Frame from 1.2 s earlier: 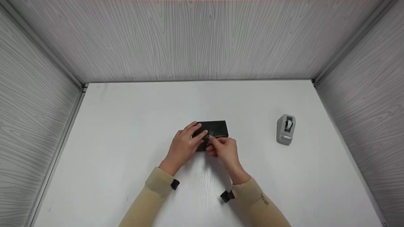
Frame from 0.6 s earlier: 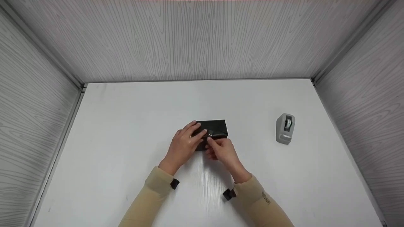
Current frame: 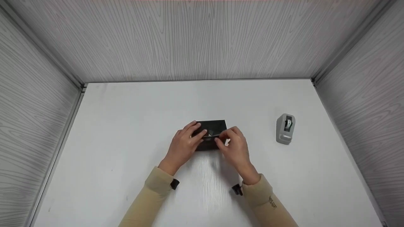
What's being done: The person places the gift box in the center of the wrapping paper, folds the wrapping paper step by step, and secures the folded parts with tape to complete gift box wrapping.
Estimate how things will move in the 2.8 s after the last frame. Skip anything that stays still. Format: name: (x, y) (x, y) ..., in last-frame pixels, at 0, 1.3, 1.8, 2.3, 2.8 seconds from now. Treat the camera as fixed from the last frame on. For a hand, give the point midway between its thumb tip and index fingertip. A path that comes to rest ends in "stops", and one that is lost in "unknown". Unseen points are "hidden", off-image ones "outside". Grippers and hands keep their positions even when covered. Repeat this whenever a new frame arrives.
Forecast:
left hand: (202, 133) (202, 133) (194, 131) stops
right hand: (215, 135) (216, 127) (220, 129) (221, 131) (221, 132)

